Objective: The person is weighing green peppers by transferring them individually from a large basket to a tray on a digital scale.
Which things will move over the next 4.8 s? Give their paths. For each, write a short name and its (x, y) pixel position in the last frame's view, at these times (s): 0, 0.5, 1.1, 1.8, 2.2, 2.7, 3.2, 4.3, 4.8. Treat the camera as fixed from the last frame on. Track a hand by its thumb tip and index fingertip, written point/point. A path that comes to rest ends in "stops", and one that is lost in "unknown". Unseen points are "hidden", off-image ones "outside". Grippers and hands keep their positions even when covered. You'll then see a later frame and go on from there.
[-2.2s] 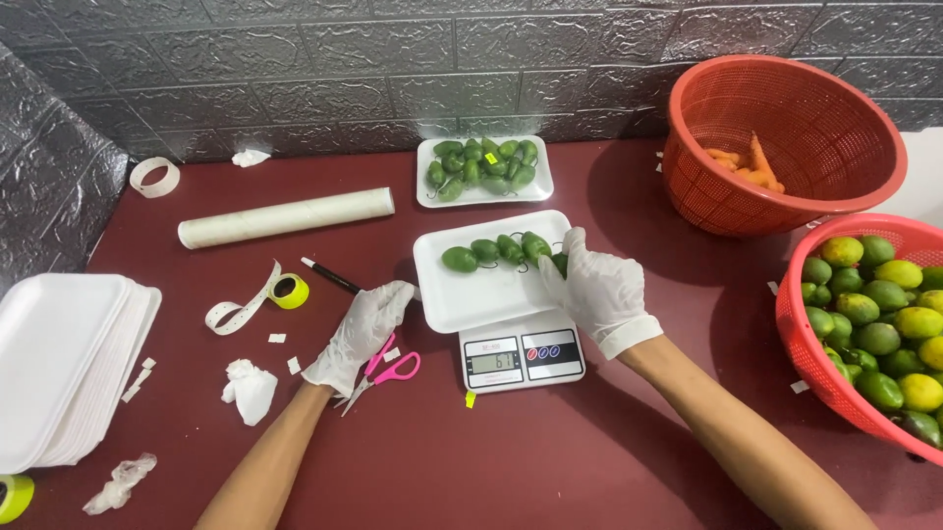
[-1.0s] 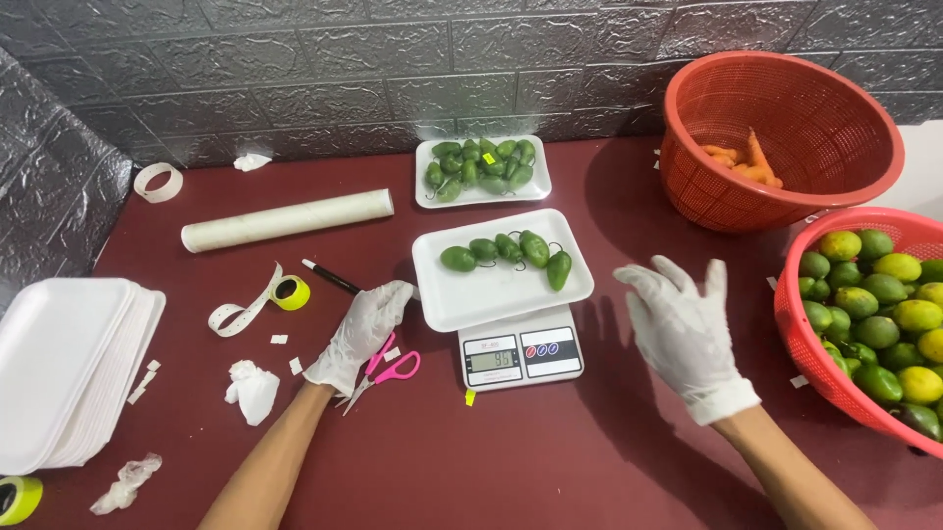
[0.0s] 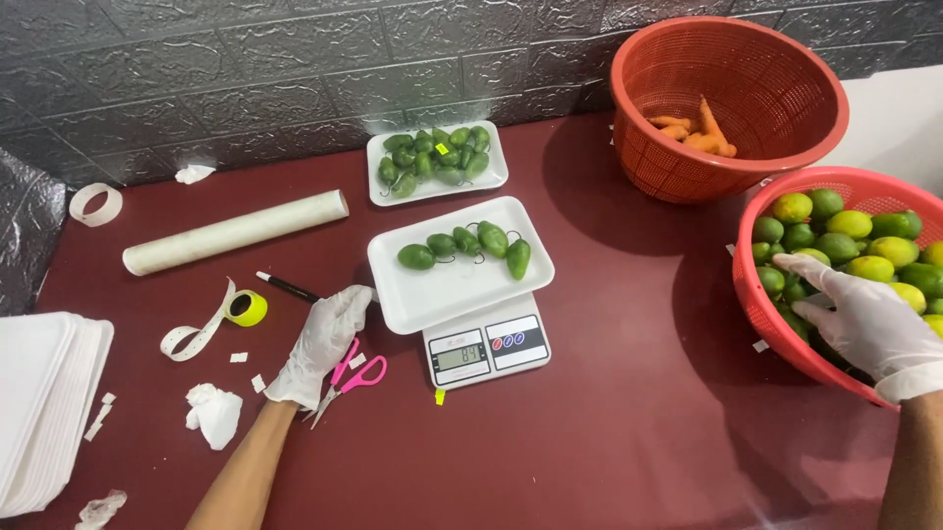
slender green pepper: hidden hidden hidden hidden (785, 250) (557, 272) (478, 271) (486, 264) (486, 264)
left hand: (367, 293)/(358, 322) (367, 293)/(354, 324) (367, 293)/(377, 316) (368, 294)/(359, 323) (369, 294)/(363, 321) (372, 297)/(372, 322) (374, 296)/(375, 318) (372, 296)/(372, 321) (374, 294)/(362, 322)
right hand: (799, 309)/(782, 256) (791, 295)/(804, 260) (800, 302)/(816, 291) (813, 310)/(824, 281) (805, 255)/(793, 230) (557, 287)/(549, 259) (487, 286)/(478, 261) (599, 260)/(594, 247) (809, 315)/(816, 298)

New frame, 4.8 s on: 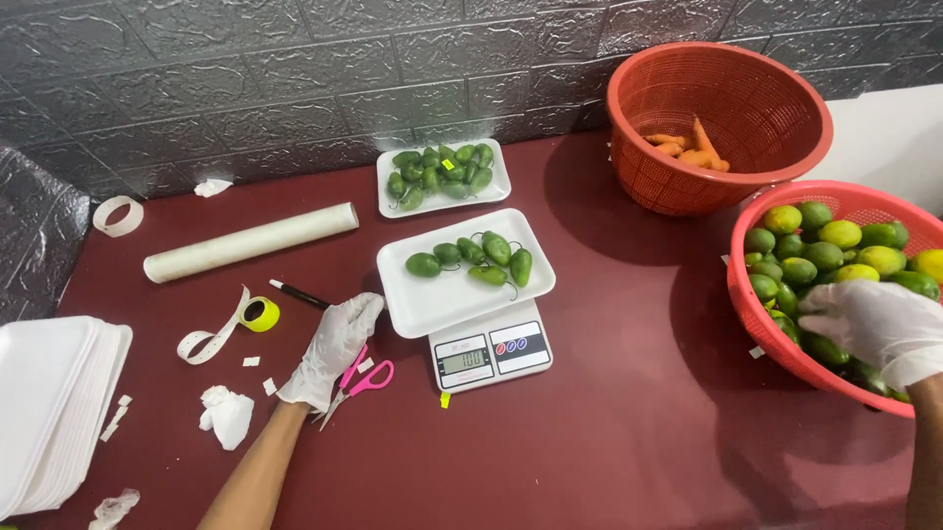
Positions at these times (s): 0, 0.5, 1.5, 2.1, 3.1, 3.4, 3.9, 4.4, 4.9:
short green pepper: hidden hidden (576, 254) hidden (469, 287) stops
left hand: (381, 302)/(368, 328) (381, 302)/(376, 327) (384, 304)/(389, 318) (383, 304)/(391, 315) (382, 303)/(389, 311) (385, 304)/(391, 311) (383, 303)/(389, 311) (370, 304)/(371, 328) (378, 301)/(378, 328)
right hand: (801, 324)/(808, 308) (807, 347)/(811, 302) (568, 273)/(558, 234) (464, 287)/(455, 286) (466, 307)/(461, 287) (469, 295)/(465, 278) (567, 275)/(560, 258) (758, 261)/(749, 241) (795, 311)/(807, 283)

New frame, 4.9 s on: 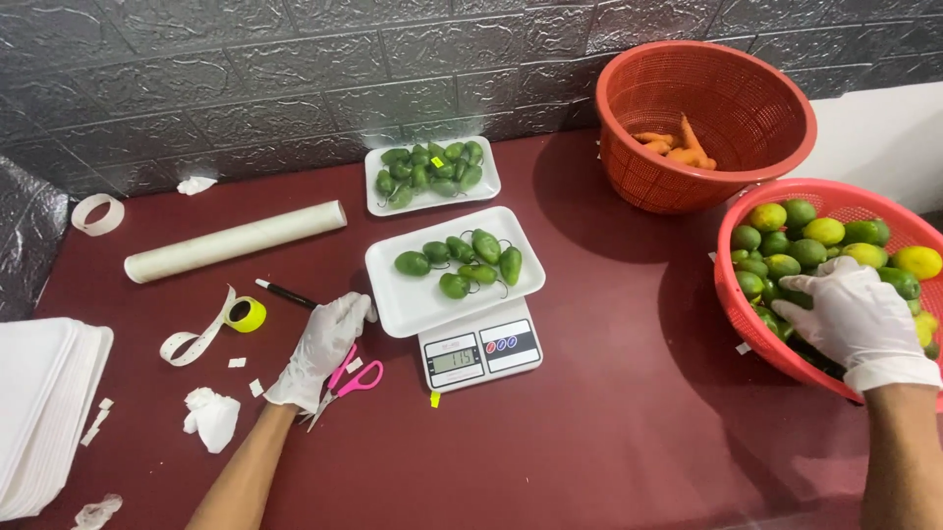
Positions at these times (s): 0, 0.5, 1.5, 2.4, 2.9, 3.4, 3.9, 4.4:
green pepper: hidden hidden (649, 223) (420, 283) stops
right hand: (778, 307)/(790, 279) (767, 304)/(792, 290) (642, 244)/(650, 218) (414, 283)/(428, 276) (427, 283)/(432, 269) (515, 296)/(518, 279) (777, 227)/(768, 213) (811, 306)/(800, 291)

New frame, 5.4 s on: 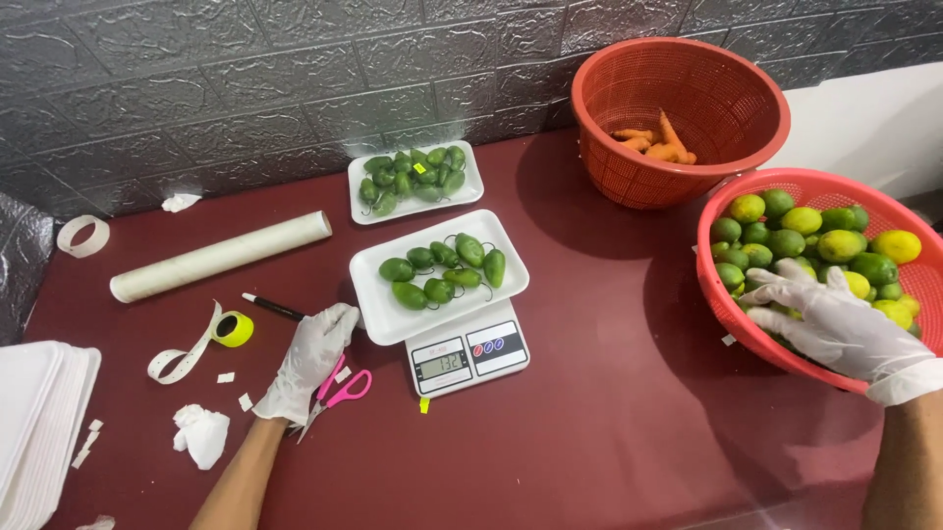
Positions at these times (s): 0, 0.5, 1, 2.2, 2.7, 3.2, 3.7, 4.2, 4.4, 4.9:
light green pepper: hidden (739, 271) (521, 285) (390, 307) stops
left hand: (354, 315)/(337, 340) (354, 316)/(339, 340) (359, 313)/(364, 331) (355, 309)/(360, 325) (356, 309)/(362, 323) (355, 310)/(340, 334) stops
right hand: (752, 314)/(740, 305) (743, 288)/(735, 261) (514, 286)/(502, 268) (398, 325)/(386, 303) (407, 293)/(399, 284) (574, 247)/(557, 227) (765, 230)/(753, 213) (772, 295)/(759, 261) (800, 286)/(795, 271) (772, 319)/(779, 306)

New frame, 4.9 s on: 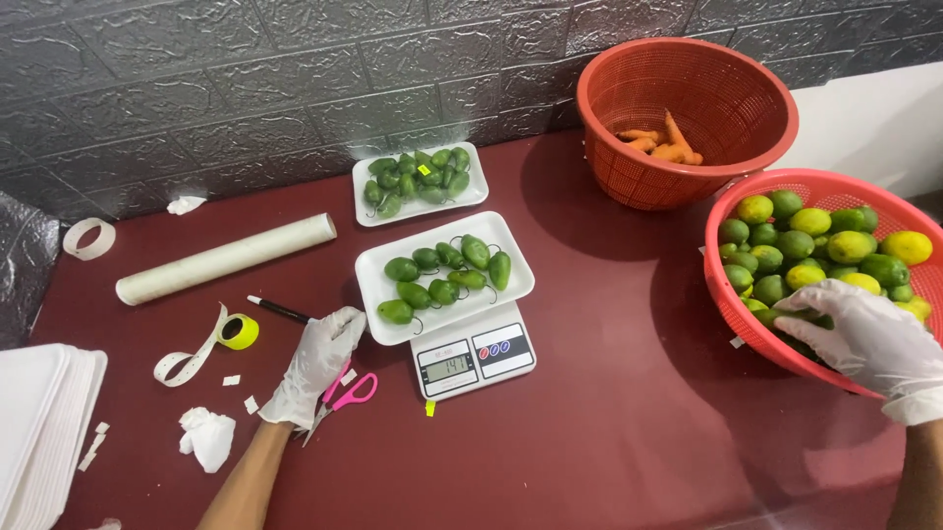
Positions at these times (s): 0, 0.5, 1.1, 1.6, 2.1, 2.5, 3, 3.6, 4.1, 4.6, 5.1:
green pepper: (797, 315) (744, 265) (574, 242) (493, 221) (487, 231) stops
plump dark green pepper: hidden hidden hidden hidden hidden hidden hidden hidden hidden (852, 325) (695, 255)
left hand: (361, 321)/(348, 343) (362, 322)/(350, 345) (366, 319)/(371, 330) (368, 318)/(373, 329) (367, 317)/(371, 329) (366, 317)/(371, 328) (361, 318)/(347, 344) stops
right hand: (779, 324)/(786, 311) (739, 281)/(764, 270) (575, 262)/(582, 226) (499, 231)/(504, 218) (497, 226)/(502, 221) (512, 230)/(517, 217) (635, 243)/(620, 232) (778, 270)/(769, 250) (840, 333)/(833, 310) (828, 331)/(824, 326) (683, 269)/(676, 217)

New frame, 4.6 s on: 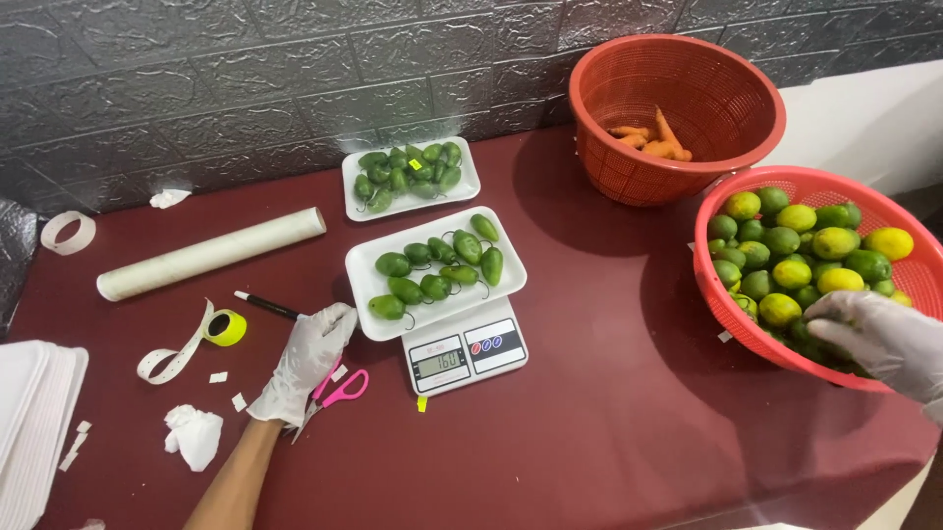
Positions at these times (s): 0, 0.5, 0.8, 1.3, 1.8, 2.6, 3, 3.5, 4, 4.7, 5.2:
plump dark green pepper: (834, 319) (686, 251) (496, 231) (361, 262) (370, 260) (374, 272) stops
green pepper: hidden hidden hidden hidden hidden hidden hidden hidden (864, 343) (874, 295) (600, 265)
left hand: (352, 317)/(334, 340) (350, 307)/(334, 337) (362, 313)/(367, 318) (369, 318)/(367, 314) (367, 320)/(364, 313) (360, 310)/(367, 319) (361, 311)/(366, 327) (356, 309)/(345, 339) (356, 311)/(361, 332) (358, 309)/(348, 337) (361, 310)/(356, 340)
right hand: (811, 326)/(808, 321) (673, 264)/(666, 213) (480, 253)/(479, 214) (353, 278)/(357, 251) (359, 275)/(372, 250) (408, 235)/(402, 220) (506, 256)/(504, 234) (662, 250)/(646, 228) (838, 358)/(837, 332) (892, 264)/(870, 300) (601, 282)/(584, 245)

